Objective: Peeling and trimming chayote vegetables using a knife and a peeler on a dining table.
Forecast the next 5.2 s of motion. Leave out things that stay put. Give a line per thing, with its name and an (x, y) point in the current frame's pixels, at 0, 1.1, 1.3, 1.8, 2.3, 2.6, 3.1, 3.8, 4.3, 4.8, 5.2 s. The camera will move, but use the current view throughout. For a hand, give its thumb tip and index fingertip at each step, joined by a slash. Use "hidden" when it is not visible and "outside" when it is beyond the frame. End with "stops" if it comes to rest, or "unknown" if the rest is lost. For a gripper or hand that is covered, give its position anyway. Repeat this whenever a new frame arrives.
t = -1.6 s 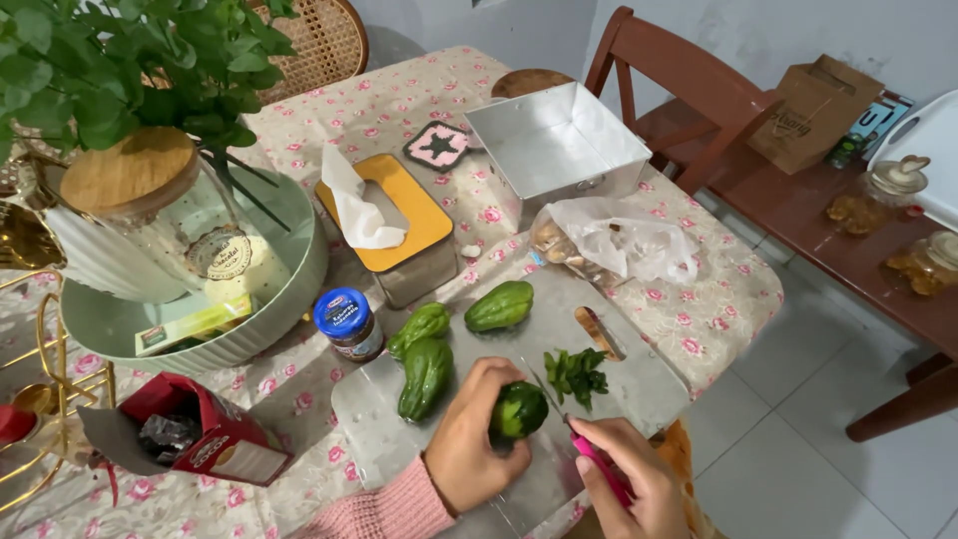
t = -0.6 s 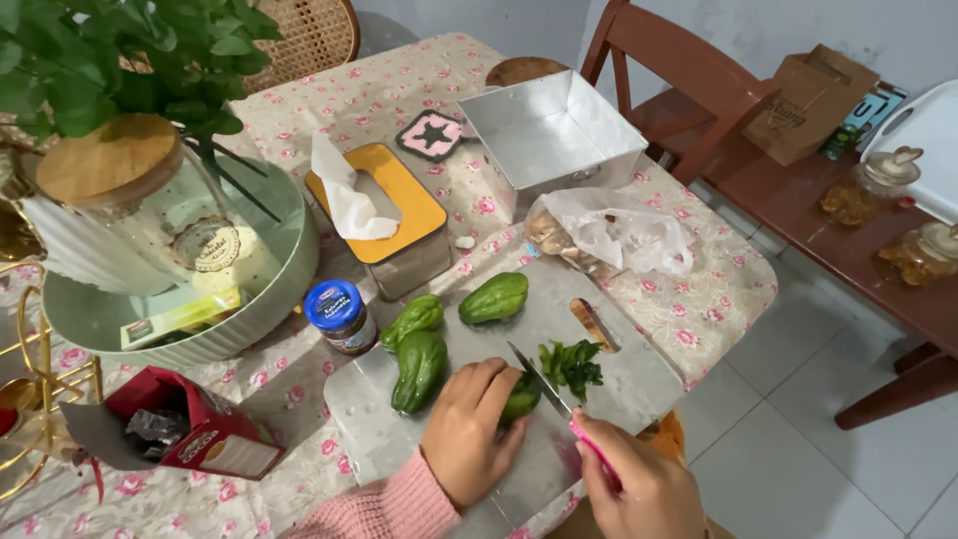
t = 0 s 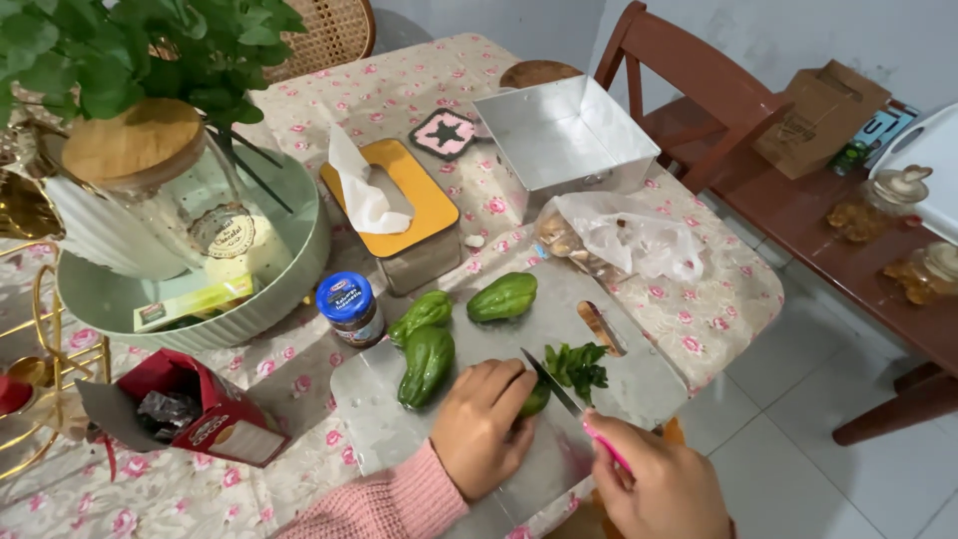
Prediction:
pink-handled knife: (584, 421) (576, 419) (573, 418) (569, 416) (566, 413) (561, 408) (559, 416) (580, 412) (585, 422) (599, 423) (606, 423)
green chayote: (522, 397) (521, 393) (521, 394) (517, 395) (517, 392) (518, 395) (518, 394) (505, 398) (501, 396) (509, 394) (515, 397)
left hand: (525, 423)/(530, 375) (528, 421)/(527, 375) (526, 420)/(524, 372) (526, 419)/(525, 373) (526, 420)/(527, 375) (527, 420)/(529, 377) (528, 420)/(527, 376) (518, 416)/(504, 371) (517, 414)/(502, 371) (523, 416)/(507, 368) (520, 419)/(512, 364)
right hand: (595, 449)/(587, 413) (589, 440)/(587, 407) (582, 444)/(580, 413) (581, 441)/(575, 408) (578, 441)/(569, 410) (570, 440)/(563, 409) (567, 441)/(563, 417) (587, 441)/(584, 416) (590, 458)/(584, 427) (609, 451)/(607, 418) (616, 448)/(618, 414)

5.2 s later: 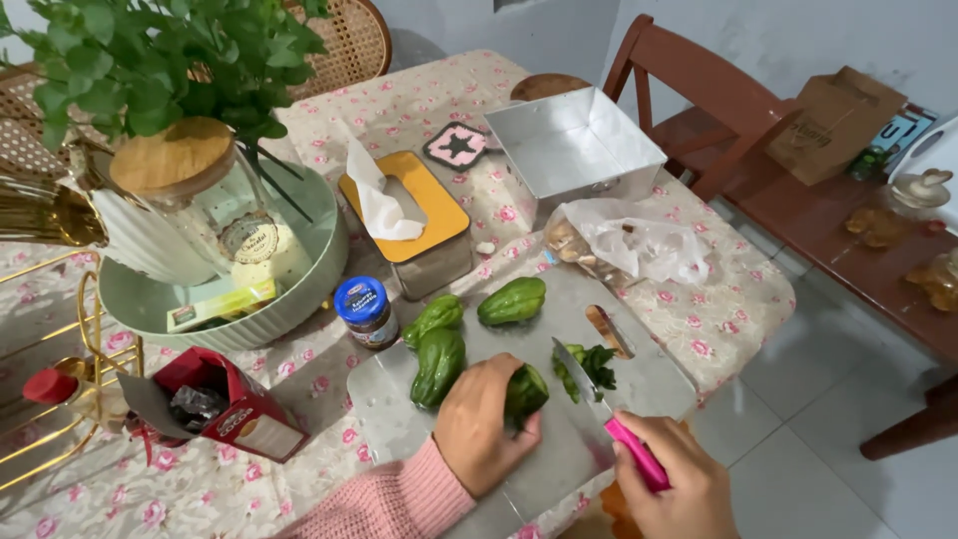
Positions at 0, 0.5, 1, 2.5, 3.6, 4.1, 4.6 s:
pink-handled knife: (609, 421) (576, 422) (575, 418) (549, 435) (544, 441) (539, 436) (530, 427)
green chayote: (521, 394) (505, 376) (512, 377) (483, 413) (482, 402) stops
left hand: (526, 415)/(517, 361) (528, 396)/(498, 352) (525, 397)/(505, 345) (508, 433)/(476, 380) (503, 431)/(468, 365) (503, 423)/(460, 364) (506, 422)/(468, 366)
right hand: (619, 446)/(621, 412) (587, 447)/(586, 415) (584, 442)/(585, 408) (560, 456)/(555, 428) (559, 460)/(551, 434) (556, 453)/(548, 428) (545, 444)/(536, 418)

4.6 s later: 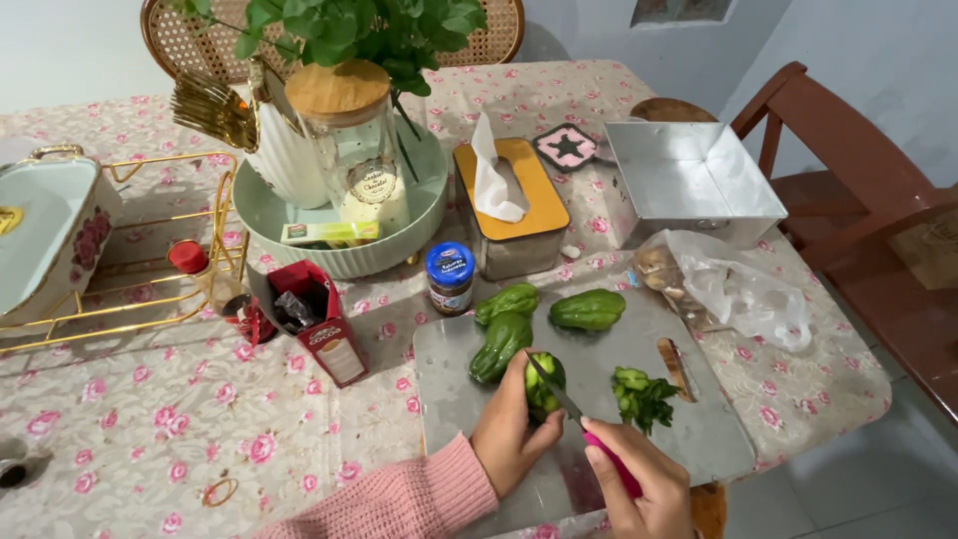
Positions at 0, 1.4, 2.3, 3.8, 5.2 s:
pink-handled knife: (584, 428) (591, 418) (616, 424) (586, 433) (583, 442)
green chayote: (542, 385) (544, 403) (538, 392) (533, 407) (531, 403)
left hand: (560, 417)/(538, 353) (561, 431)/(548, 363) (559, 418)/(539, 359) (550, 419)/(550, 371) (541, 412)/(540, 370)
right hand: (595, 450)/(592, 422) (613, 437)/(598, 411) (615, 446)/(618, 412) (593, 449)/(595, 422) (590, 461)/(590, 433)

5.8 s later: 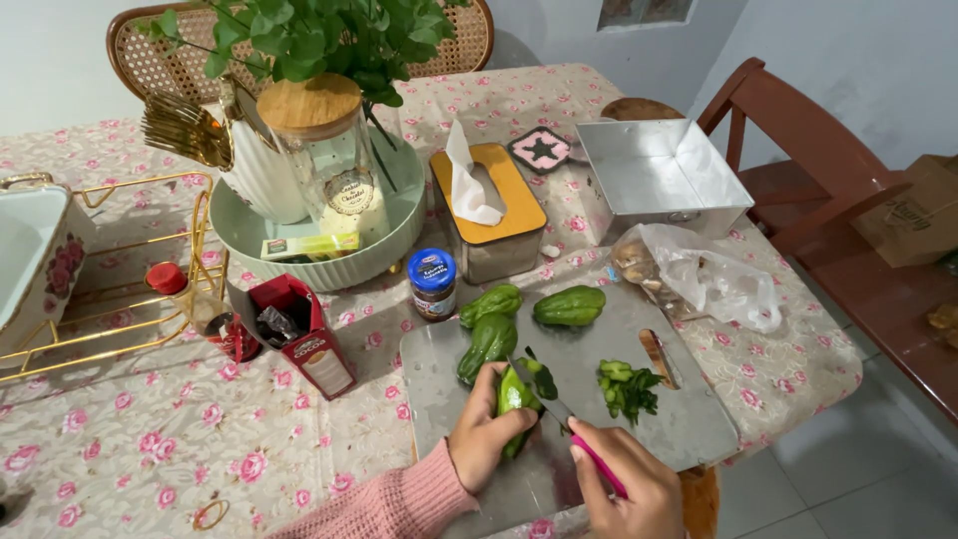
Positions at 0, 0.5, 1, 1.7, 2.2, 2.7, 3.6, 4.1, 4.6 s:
pink-handled knife: (570, 433) (609, 390) (607, 377) (587, 421) (599, 412) (590, 429) (612, 410) (606, 438) (609, 437)
left hand: (532, 415)/(526, 376) (532, 420)/(524, 377) (528, 417)/(520, 380) (518, 399)/(527, 370) (520, 389)/(526, 378) (528, 399)/(525, 368) (543, 417)/(536, 377) (535, 418)/(544, 380) (534, 418)/(550, 382)
right hand: (581, 450)/(579, 419) (613, 409)/(619, 375) (632, 425)/(601, 351) (600, 444)/(591, 417) (610, 434)/(601, 406) (608, 445)/(600, 418) (617, 423)/(613, 397) (623, 449)/(610, 427) (623, 446)/(608, 424)

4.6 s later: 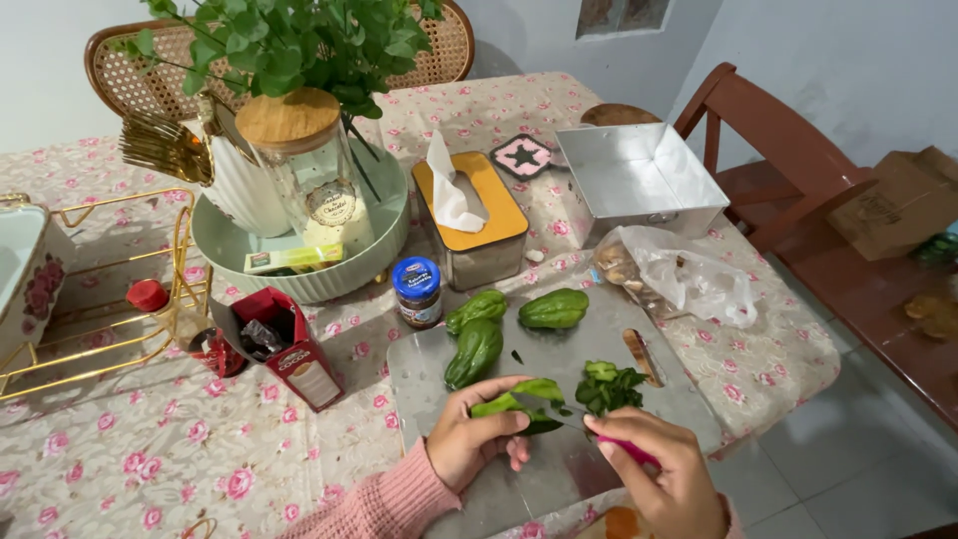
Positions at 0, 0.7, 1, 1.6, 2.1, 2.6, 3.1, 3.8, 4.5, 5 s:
pink-handled knife: (593, 434) (592, 435) (583, 435) (605, 406) (576, 428) (580, 434) (580, 445) (570, 449) (581, 428) (573, 438)
green chayote: (516, 409) (512, 402) (513, 401) (513, 397) (505, 385) (503, 397) (512, 401) (516, 396) (523, 404) (520, 403)
left hand: (520, 420)/(534, 384) (521, 426)/(530, 381) (521, 427)/(525, 376) (522, 423)/(526, 372) (510, 395)/(506, 371) (516, 418)/(500, 372) (529, 443)/(507, 356) (534, 446)/(521, 363) (542, 449)/(522, 386) (541, 447)/(522, 382)
right hand: (607, 443)/(592, 422) (607, 446)/(596, 425) (598, 443)/(585, 420) (615, 418)/(607, 392) (580, 446)/(575, 416) (587, 456)/(578, 425) (596, 460)/(586, 432) (589, 459)/(573, 437) (598, 444)/(582, 417) (596, 449)/(578, 424)

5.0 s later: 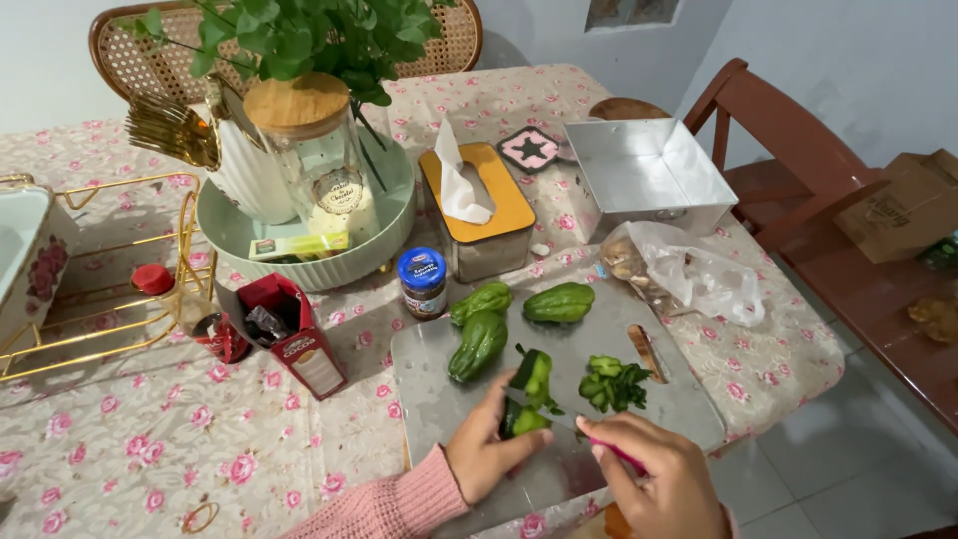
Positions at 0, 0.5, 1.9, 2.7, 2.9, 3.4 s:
pink-handled knife: (581, 433) (590, 409) (585, 435) (622, 409) (585, 448) (608, 419)
left hand: (548, 441)/(529, 376) (550, 442)/(534, 383) (545, 439)/(528, 381) (552, 452)/(531, 403) stops
right hand: (603, 445)/(586, 419) (608, 424)/(591, 395) (611, 443)/(601, 413) (620, 430)/(615, 402) (609, 464)/(593, 433) (607, 439)/(594, 411)

